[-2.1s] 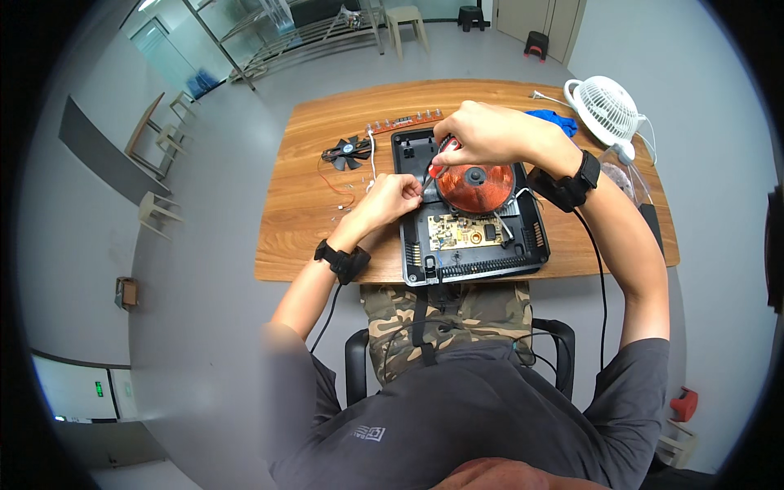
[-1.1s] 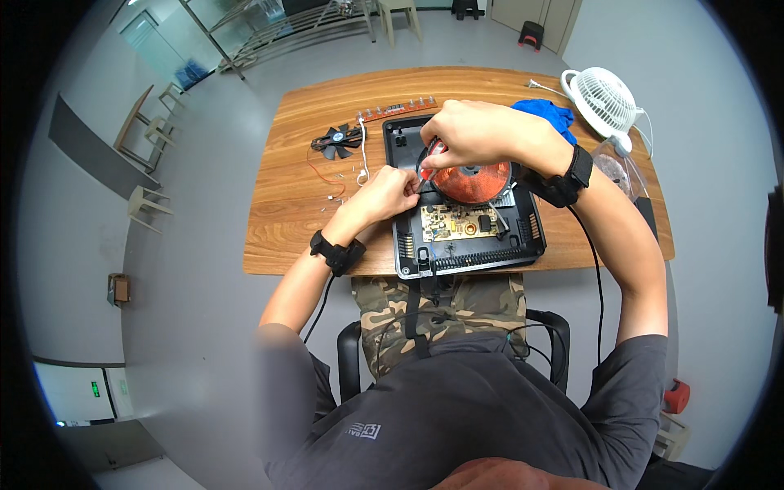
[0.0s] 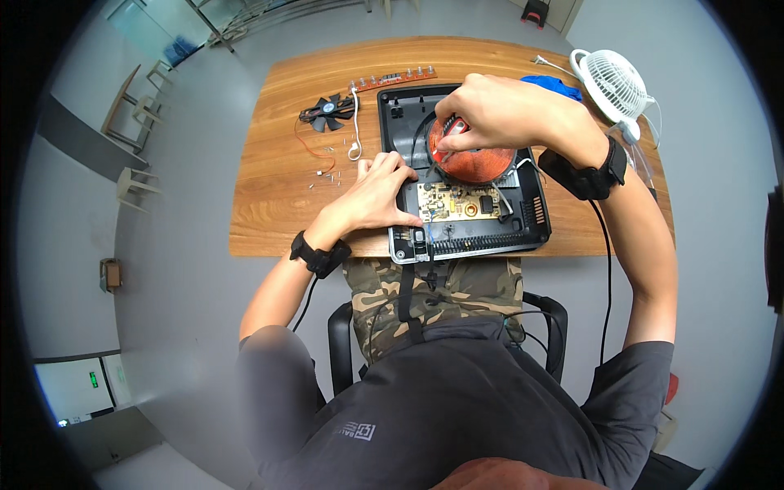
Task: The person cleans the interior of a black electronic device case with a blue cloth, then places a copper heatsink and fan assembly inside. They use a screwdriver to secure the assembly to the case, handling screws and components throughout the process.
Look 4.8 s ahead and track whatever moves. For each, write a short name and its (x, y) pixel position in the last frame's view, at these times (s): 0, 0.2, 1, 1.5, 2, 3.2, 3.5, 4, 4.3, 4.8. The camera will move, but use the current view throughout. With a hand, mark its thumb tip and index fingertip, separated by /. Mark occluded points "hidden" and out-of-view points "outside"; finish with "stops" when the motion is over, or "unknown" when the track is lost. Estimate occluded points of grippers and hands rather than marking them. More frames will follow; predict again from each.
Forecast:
red and white handled screwdriver: (443, 145) (436, 149) (431, 154) (425, 161) (425, 163) (423, 167) (422, 168) (420, 169) stops
right hand: (445, 145)/(451, 126) (437, 150)/(444, 130) (431, 154)/(439, 135) (418, 156)/(439, 136) (423, 159)/(422, 134) (403, 159)/(412, 137) (402, 163)/(420, 153) (381, 163)/(402, 149) (408, 163)/(403, 133) (411, 162)/(402, 128)

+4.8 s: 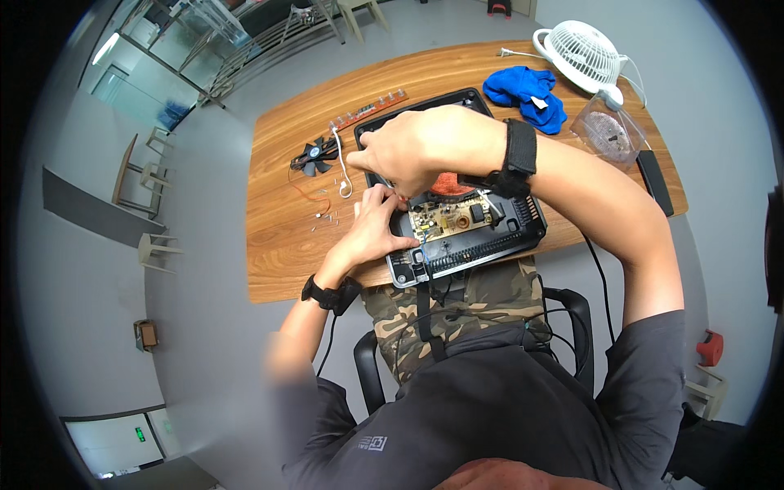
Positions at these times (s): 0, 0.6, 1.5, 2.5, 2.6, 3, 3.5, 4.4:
red and white handled screwdriver: (402, 200) (402, 202) (405, 198) (403, 203) (403, 204) (403, 204) (405, 194) (556, 123)
right hand: (392, 190)/(378, 160) (396, 185)/(396, 159) (406, 187)/(405, 176) (412, 195)/(410, 182) (413, 195)/(409, 182) (404, 204)/(413, 181) (405, 192)/(415, 169) (573, 127)/(580, 118)

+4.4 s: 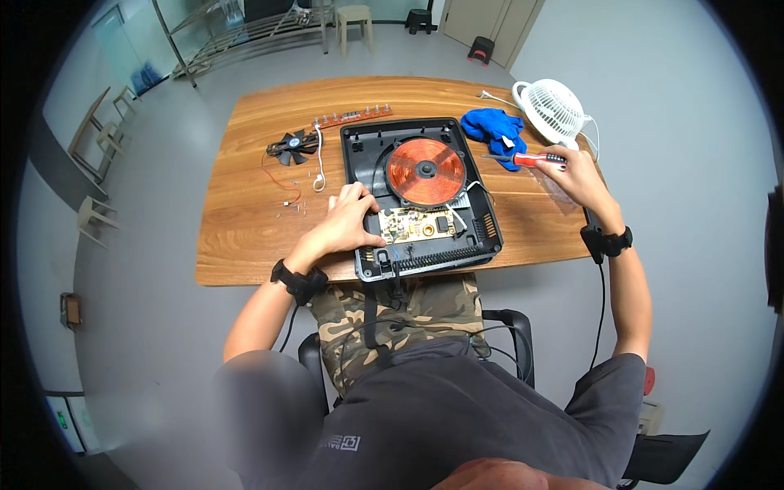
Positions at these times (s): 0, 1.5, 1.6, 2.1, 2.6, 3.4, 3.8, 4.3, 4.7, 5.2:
red and white handled screwdriver: (524, 159) (517, 188) (521, 207) stops
round copper coil disc: (425, 170) (425, 170) (425, 170) (438, 166) (439, 167) (440, 163) (400, 191) (399, 173) (423, 173) (432, 173)
left hand: (381, 246)/(375, 213) (383, 248)/(377, 216) (383, 248)/(377, 216) (379, 212)/(379, 193) (392, 195)/(397, 182) (395, 200)/(403, 184) (394, 194)/(388, 173) (408, 171)/(401, 155) (390, 182)/(383, 185) (387, 209)/(384, 209)
right hand: (539, 164)/(545, 159) (518, 202)/(536, 205) (520, 201)/(539, 204) (433, 161)/(446, 143) (423, 151)/(440, 139) (415, 134)/(426, 146) (421, 132)/(420, 149) (416, 125)/(411, 141) (418, 131)/(414, 144) (419, 132)/(419, 150)

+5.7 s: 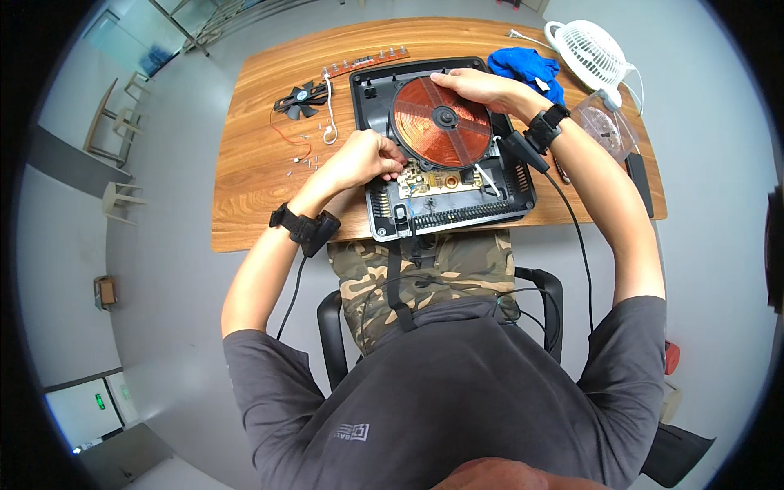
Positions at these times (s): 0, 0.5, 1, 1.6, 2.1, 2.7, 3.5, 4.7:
round copper coil disc: (443, 120) (442, 124) (443, 125) (444, 129) (443, 131) (442, 132) (442, 153) (431, 160)
left hand: (401, 168)/(402, 165) (405, 172)/(398, 169) (404, 172)/(399, 169) (406, 170)/(397, 169) (404, 172)/(396, 167) (402, 142)/(393, 128) (411, 165)/(396, 162) (404, 171)/(384, 177)
right hand: (432, 76)/(435, 101) (428, 80)/(436, 100) (428, 84)/(439, 105) (431, 84)/(441, 108) (428, 89)/(442, 108) (433, 90)/(448, 110) (430, 109)/(449, 109) (442, 117)/(439, 114)

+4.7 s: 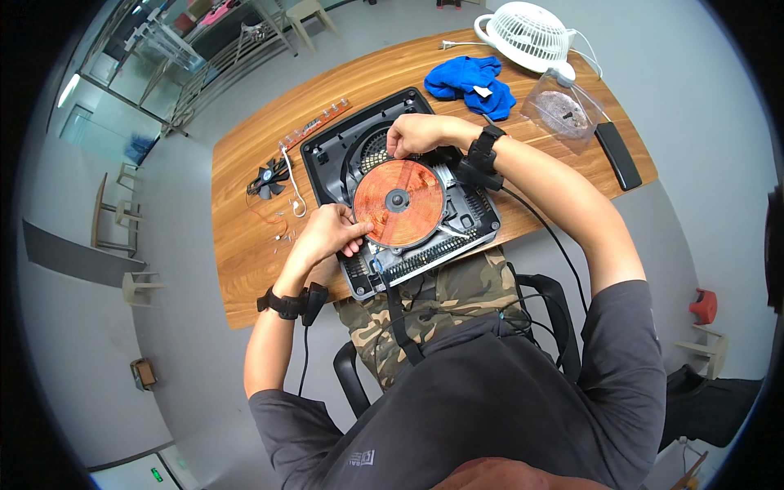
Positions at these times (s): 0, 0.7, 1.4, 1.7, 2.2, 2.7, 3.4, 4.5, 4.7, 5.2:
red and white handled screwdriver: (507, 141) (507, 141) (507, 141) (507, 141) (509, 147) (508, 144) (443, 93) (386, 139) (383, 140) (360, 160)
left hand: (371, 225)/(355, 235) (371, 228)/(355, 233) (372, 225)/(355, 233) (374, 224)/(352, 231) (410, 248)/(420, 181) (410, 256)/(420, 185) (309, 179)/(312, 165) (297, 197)/(293, 197) (292, 195)/(288, 196) (358, 196)/(355, 189)
right hand: (396, 158)/(394, 155) (393, 162)/(396, 159) (447, 120)/(450, 112) (497, 136)/(506, 119) (512, 167)/(516, 140) (514, 164)/(514, 139) (468, 92)/(474, 80) (416, 125)/(430, 110) (411, 127)/(424, 112) (392, 141)/(391, 128)

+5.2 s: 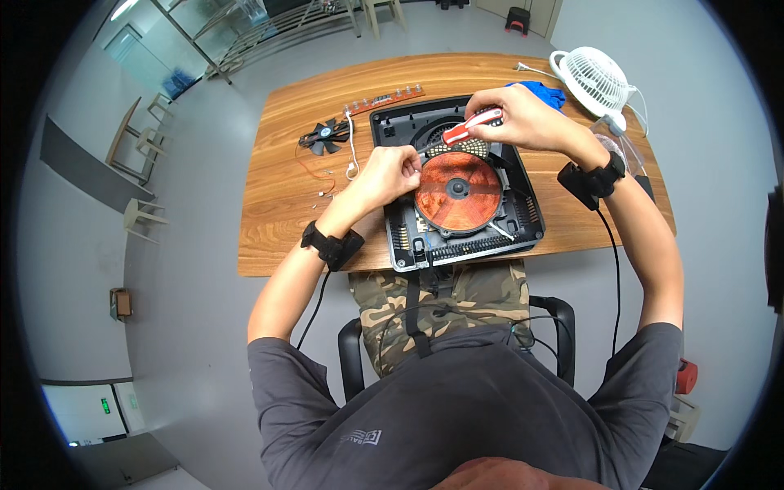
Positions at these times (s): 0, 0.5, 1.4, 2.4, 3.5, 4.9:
red and white handled screwdriver: (457, 134) (464, 151) (463, 155) (471, 150) (480, 167) (456, 199)
small metal screw: hidden (419, 170) (420, 174) (425, 176) (449, 214) (445, 236)
left hand: (417, 175)/(415, 168) (423, 175)/(418, 169) (423, 179)/(418, 171) (427, 179)/(424, 171) (443, 225)/(455, 181) (432, 228)/(444, 190)
right hand: (475, 131)/(474, 120) (482, 148)/(481, 137) (480, 152)/(480, 142) (487, 140)/(490, 134) (479, 140)/(494, 128) (445, 193)/(454, 166)

